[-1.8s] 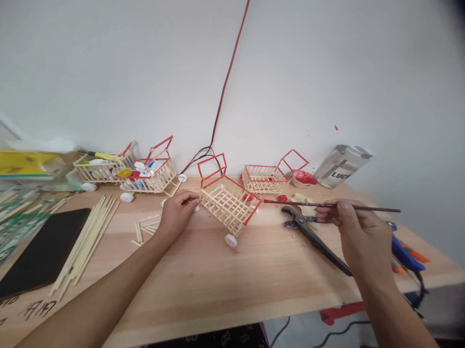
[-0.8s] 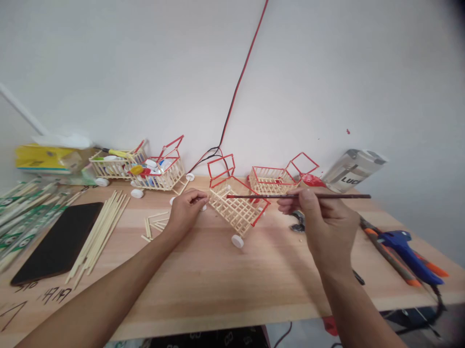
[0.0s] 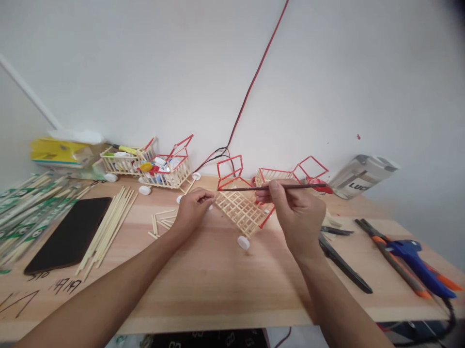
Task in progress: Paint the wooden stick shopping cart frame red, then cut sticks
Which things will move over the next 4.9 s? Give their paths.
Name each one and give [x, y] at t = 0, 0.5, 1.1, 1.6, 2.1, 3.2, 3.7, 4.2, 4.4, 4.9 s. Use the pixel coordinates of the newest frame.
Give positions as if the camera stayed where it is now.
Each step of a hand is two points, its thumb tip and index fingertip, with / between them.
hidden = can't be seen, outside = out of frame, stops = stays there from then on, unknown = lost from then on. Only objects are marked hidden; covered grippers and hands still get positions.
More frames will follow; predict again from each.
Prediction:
thin dark paintbrush: [273, 188] [274, 188] [284, 190] [291, 199] [325, 216] [398, 214] [356, 183] [362, 189] [374, 188] [372, 190]
right hand: [272, 184]/[263, 188] [273, 185]/[263, 190] [282, 186]/[273, 189] [286, 195]/[276, 201] [315, 211]/[302, 218] [424, 217]/[398, 214] [349, 183]/[347, 189] [356, 187]/[353, 192] [373, 188]/[363, 194] unknown

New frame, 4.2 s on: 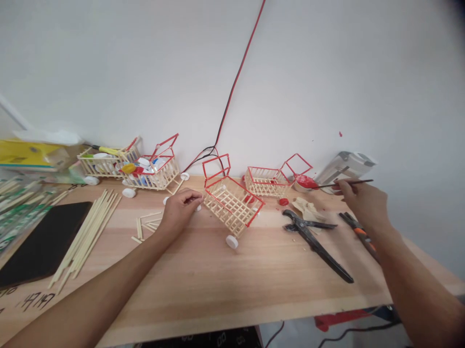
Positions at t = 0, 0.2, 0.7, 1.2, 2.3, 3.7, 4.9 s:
thin dark paintbrush: [343, 184] [353, 183] [350, 185] [344, 188] [264, 201] [323, 234] hidden
right hand: [337, 182]/[335, 187] [352, 182]/[344, 189] unknown

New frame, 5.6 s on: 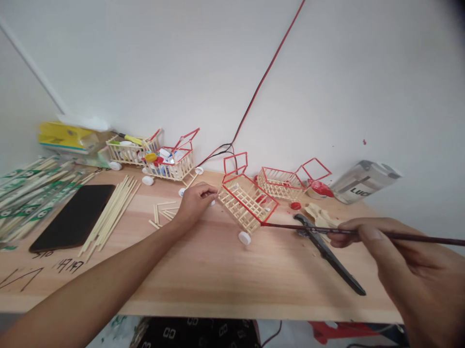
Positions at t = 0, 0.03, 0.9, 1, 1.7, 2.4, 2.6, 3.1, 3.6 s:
thin dark paintbrush: [365, 233] [366, 232] [357, 210] [355, 208] [339, 193] [287, 184] [289, 184] [293, 183] [301, 184]
right hand: [361, 229]/[347, 242] [359, 228]/[346, 241] [356, 205]/[346, 210] unknown

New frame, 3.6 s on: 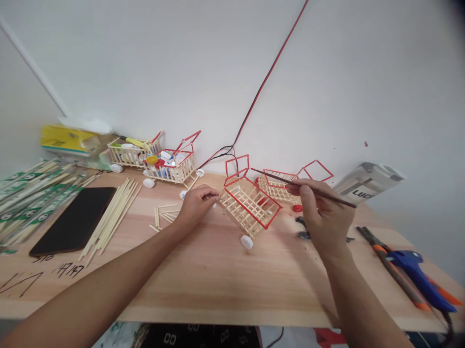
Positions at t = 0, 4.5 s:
wooden stick shopping cart with red rim and white wheels: [249, 205] [238, 194]

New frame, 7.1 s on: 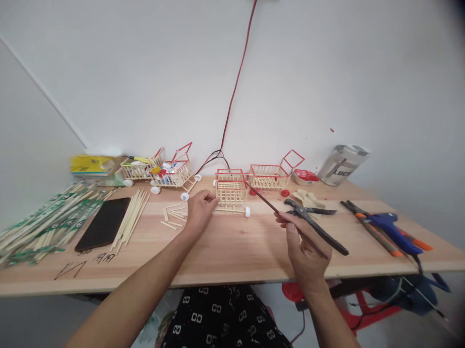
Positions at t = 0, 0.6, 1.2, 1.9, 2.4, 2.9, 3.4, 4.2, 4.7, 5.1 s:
thin dark paintbrush: [286, 219] [256, 221] [259, 219] [279, 223] [280, 227] [286, 228] [288, 221] [304, 222] [304, 218] [293, 218]
right hand: [288, 227]/[282, 216] [259, 229]/[252, 218] [261, 225]/[254, 215] [282, 229]/[273, 219] [282, 235]/[274, 224] [286, 235]/[279, 223] [289, 228]/[283, 216] [302, 228]/[295, 214] [303, 223]/[297, 212] [294, 224]/[287, 212]

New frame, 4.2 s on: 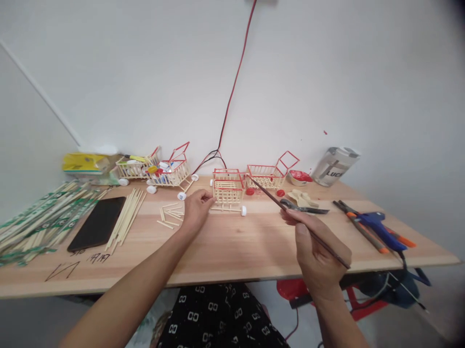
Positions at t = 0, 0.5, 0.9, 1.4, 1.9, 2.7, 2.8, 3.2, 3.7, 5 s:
thin dark paintbrush: [298, 220] [298, 217] [288, 216] [257, 208] [273, 209] [291, 222] [294, 223] [291, 219] [291, 217] [260, 223]
right hand: [296, 226]/[290, 213] [298, 221]/[291, 211] [289, 222]/[282, 210] [260, 214]/[251, 204] [274, 216]/[268, 204] [290, 226]/[282, 215] [290, 226]/[283, 216] [288, 221]/[280, 211] [290, 222]/[282, 212] [258, 226]/[253, 217]

